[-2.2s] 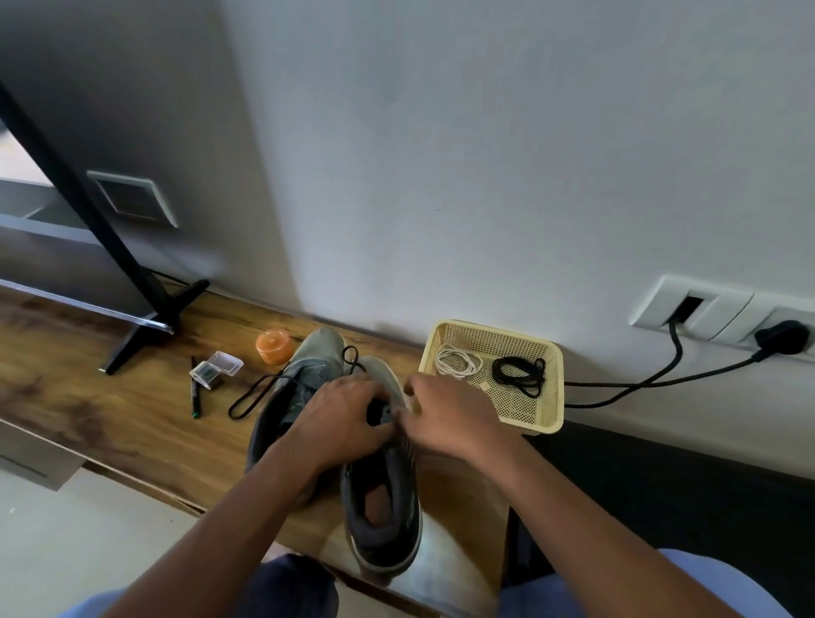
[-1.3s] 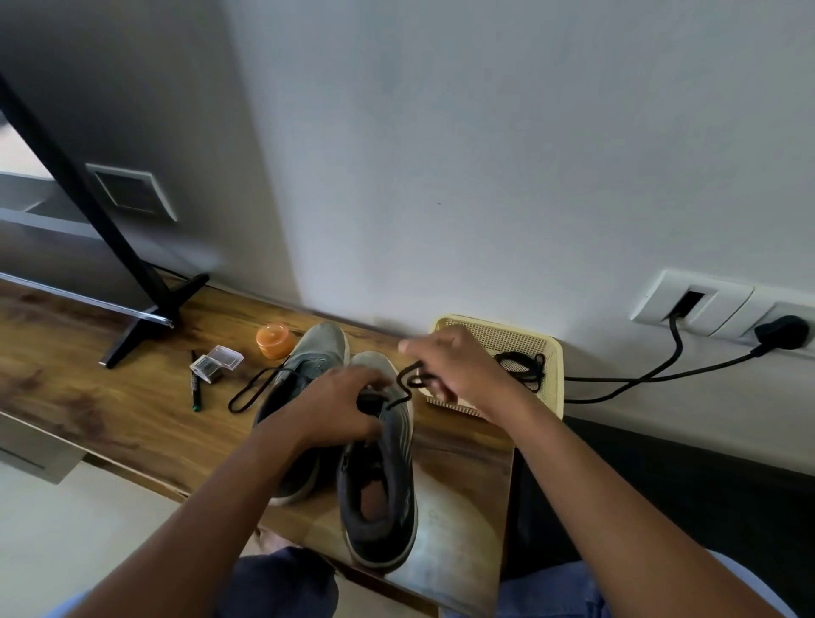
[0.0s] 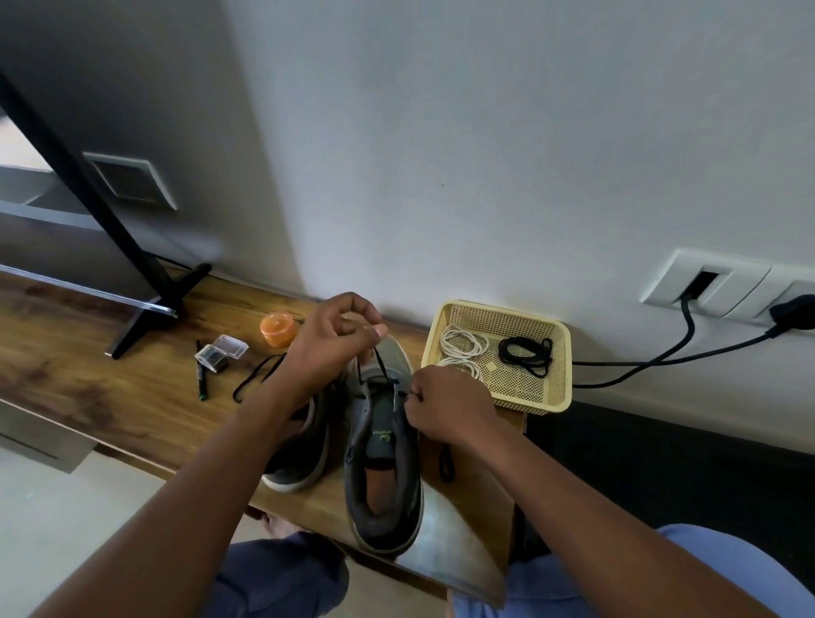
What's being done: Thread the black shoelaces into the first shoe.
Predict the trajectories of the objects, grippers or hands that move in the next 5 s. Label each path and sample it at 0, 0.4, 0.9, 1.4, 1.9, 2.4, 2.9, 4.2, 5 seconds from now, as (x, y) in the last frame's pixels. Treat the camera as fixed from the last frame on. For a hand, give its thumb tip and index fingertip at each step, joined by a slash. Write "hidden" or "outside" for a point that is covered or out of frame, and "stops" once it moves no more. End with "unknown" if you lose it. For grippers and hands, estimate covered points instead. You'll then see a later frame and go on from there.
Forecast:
black shoelace: (381, 366) (389, 380) (405, 342) (415, 326) (373, 295) (383, 313) (361, 361) (358, 396) (363, 396)
left hand: (385, 329)/(375, 326) (396, 410)/(408, 372) (390, 419)/(399, 375) (353, 361)/(364, 349) (343, 313)/(355, 328) (324, 344)/(321, 341) (379, 414)/(365, 399) (347, 407)/(353, 409) (351, 410)/(357, 405)
right hand: (416, 397)/(426, 405) (402, 384)/(411, 394) (421, 321)/(420, 338) (443, 278)/(416, 285) (424, 274)/(413, 296) (487, 225)/(488, 258) (387, 365)/(369, 357) (364, 409)/(370, 406) (372, 406)/(366, 406)

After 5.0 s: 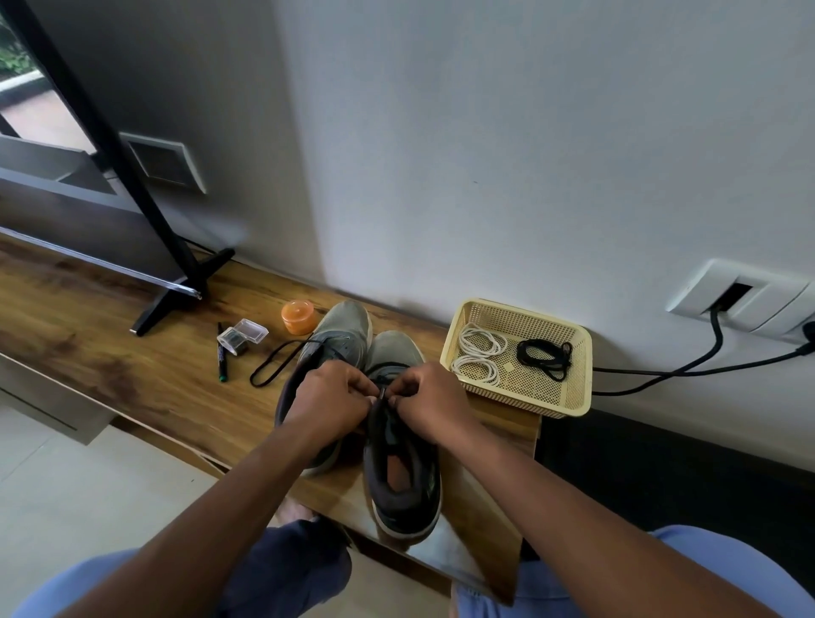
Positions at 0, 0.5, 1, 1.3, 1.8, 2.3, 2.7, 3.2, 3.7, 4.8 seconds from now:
black shoelace: (382, 387) (380, 379) (372, 363) (313, 337) (386, 381) (355, 354) (395, 381) (359, 368) (364, 381) (386, 374)
left hand: (371, 400)/(377, 396) (367, 396)/(374, 397) (353, 337)/(357, 339) (219, 280)/(226, 278) (380, 385)/(392, 374) (315, 307)/(314, 323) (388, 391)/(398, 379) (330, 335)/(325, 343) (309, 358)/(290, 355) (386, 348)/(371, 355)
right hand: (391, 397)/(385, 397) (377, 390)/(386, 392) (376, 392)/(381, 378) (385, 395)/(384, 375) (382, 392)/(394, 371) (383, 399)/(387, 374) (383, 398)/(420, 359) (392, 404)/(426, 382) (409, 403)/(424, 385) (404, 374)/(390, 358)

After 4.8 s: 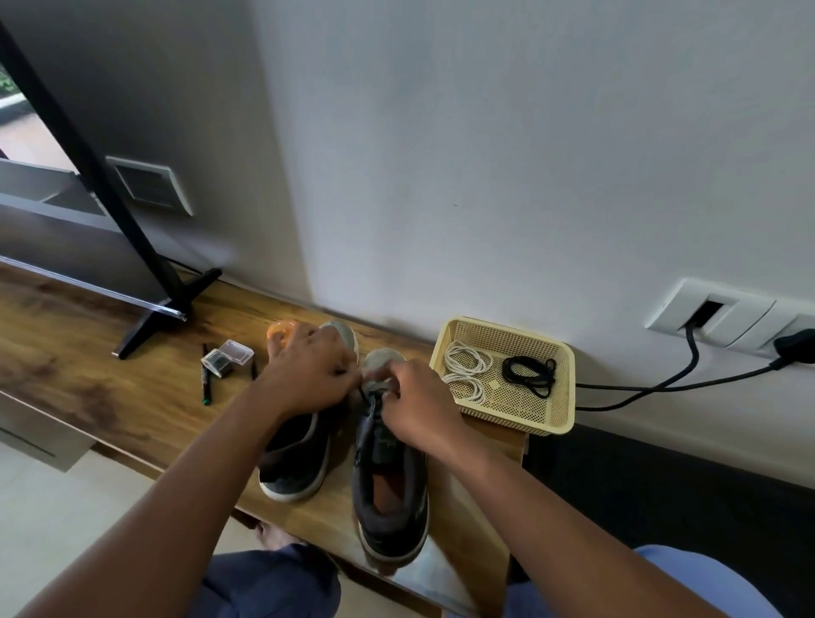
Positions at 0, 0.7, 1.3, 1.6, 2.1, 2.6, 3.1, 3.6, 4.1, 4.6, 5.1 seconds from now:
grey sneaker: (388, 455) (392, 458) (392, 458) (393, 462) (390, 458) (391, 462) (390, 456) (396, 453) (404, 459) stops
black shoelace: (371, 395) (351, 311) (325, 334) (297, 360) (348, 401) (311, 385) (333, 403) (406, 403) (414, 404) stops
left hand: (370, 369)/(355, 376) (274, 296)/(275, 338) (224, 269)/(233, 296) (191, 250)/(215, 263) (362, 336)/(372, 342) (226, 272)/(232, 264) (271, 288)/(281, 283) (396, 402)/(404, 387) (414, 416)/(412, 392) (411, 419)/(409, 394) (405, 416)/(414, 399)
right hand: (388, 395)/(374, 379) (393, 309)/(387, 327) (387, 371)/(391, 379) (361, 424)/(364, 424) (389, 434)/(423, 390) (380, 431)/(358, 380) (386, 423)/(413, 404) (423, 421)/(416, 426) (442, 433)/(423, 422) (440, 431)/(423, 421) (422, 412)/(423, 416)

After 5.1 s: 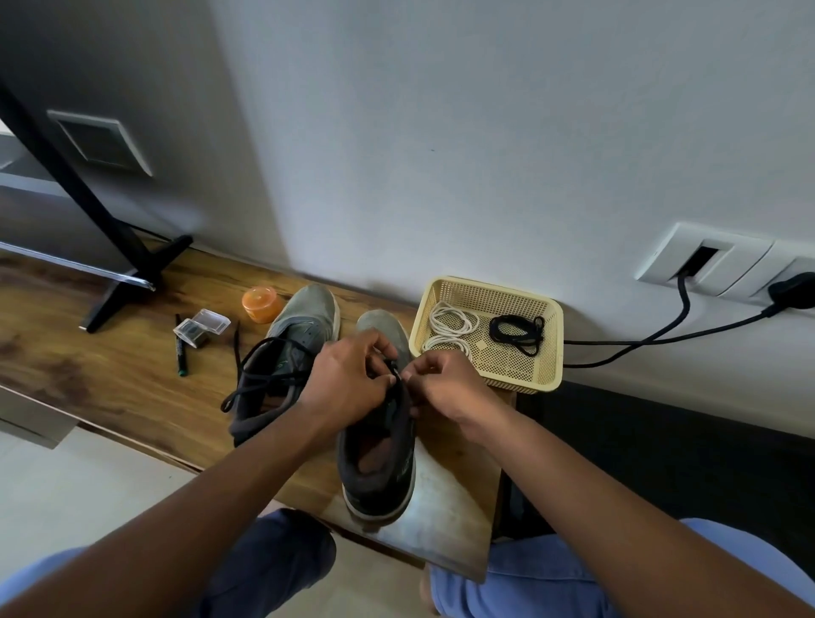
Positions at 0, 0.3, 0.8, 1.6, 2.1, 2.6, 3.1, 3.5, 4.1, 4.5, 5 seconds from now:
grey sneaker: (381, 423) (380, 418) (392, 411) (387, 413) (391, 414) (393, 418) (389, 418) (385, 418) (383, 417) (384, 418) (376, 418)
black shoelace: (393, 371) (392, 367) (394, 360) (411, 334) (400, 387) (369, 371) (401, 306) (430, 294) (395, 341) (371, 371) (356, 377)
left hand: (386, 379)/(394, 361) (385, 376)/(404, 359) (403, 379)/(407, 359) (395, 389)/(389, 359) (390, 386)/(392, 355) (395, 387)/(400, 357) (393, 396)/(388, 350) (388, 400)/(387, 353) (364, 395)/(365, 347) (378, 399)/(349, 396) (345, 396)/(343, 396)
right hand: (405, 375)/(405, 379) (406, 356)/(411, 359) (412, 359)/(410, 356) (438, 250)/(435, 258) (383, 339)/(411, 368) (372, 369)/(403, 380) (413, 261)/(431, 291) (488, 213)/(508, 247) (448, 312)/(437, 301) (389, 359)/(376, 358) (367, 390)/(367, 386)

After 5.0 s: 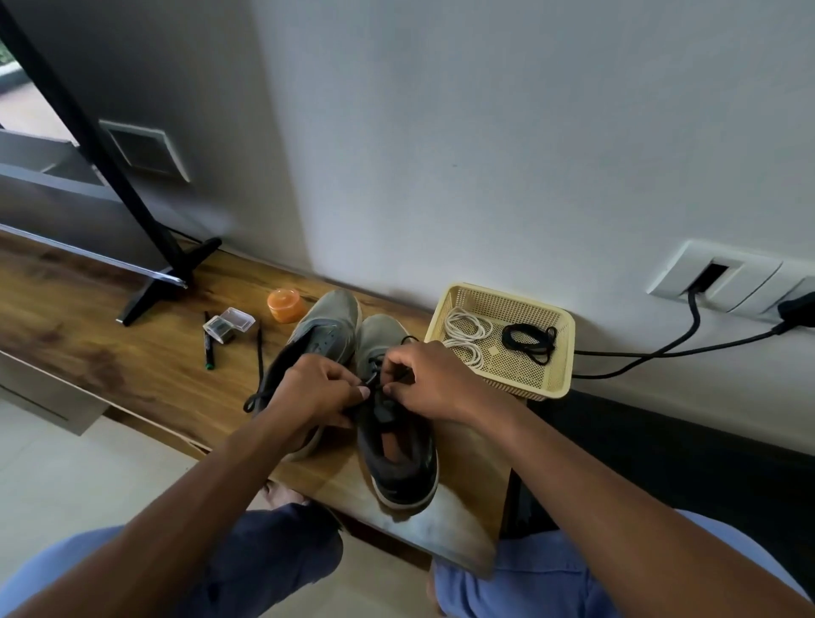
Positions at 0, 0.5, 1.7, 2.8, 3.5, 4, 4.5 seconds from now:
black shoelace: (376, 376) (374, 377) (373, 382) (378, 377) (322, 360) (382, 377) (331, 364)
left hand: (364, 394)/(363, 394) (355, 391)/(363, 389) (351, 399)/(370, 391) (373, 381)/(369, 390) (256, 293)/(269, 295) (367, 394)/(368, 393) (272, 317)/(265, 342)
right hand: (385, 389)/(386, 385) (380, 388)/(387, 384) (377, 387)/(391, 387) (365, 389)/(386, 381) (354, 405)/(376, 369) (353, 412)/(389, 353) (356, 412)/(379, 374)

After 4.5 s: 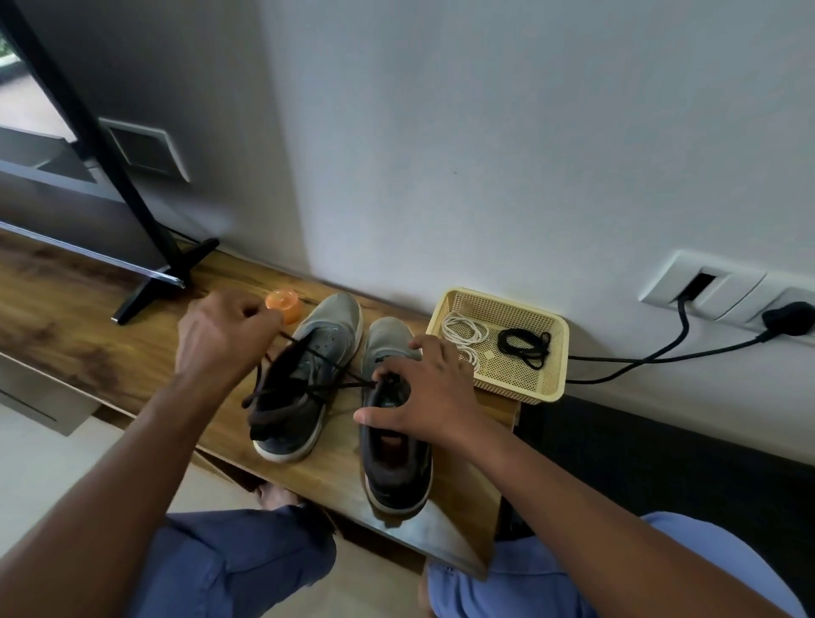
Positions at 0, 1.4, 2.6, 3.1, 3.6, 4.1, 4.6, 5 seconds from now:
black shoelace: (331, 364) (354, 386) (334, 322) (334, 291) (378, 376) (371, 344) (351, 303) (364, 358)
left hand: (274, 317)/(266, 341) (327, 388)/(335, 387) (314, 262)/(313, 305) (237, 261)/(239, 286) (372, 302)/(356, 323) (373, 295)/(371, 299) (261, 252)/(259, 258) (349, 310)/(348, 313)
right hand: (356, 412)/(378, 376) (360, 410)/(377, 376) (358, 349)/(352, 318) (391, 277)/(405, 311) (368, 327)/(368, 331) (370, 317)/(375, 319) (408, 341)/(410, 343) (413, 367)/(398, 352)

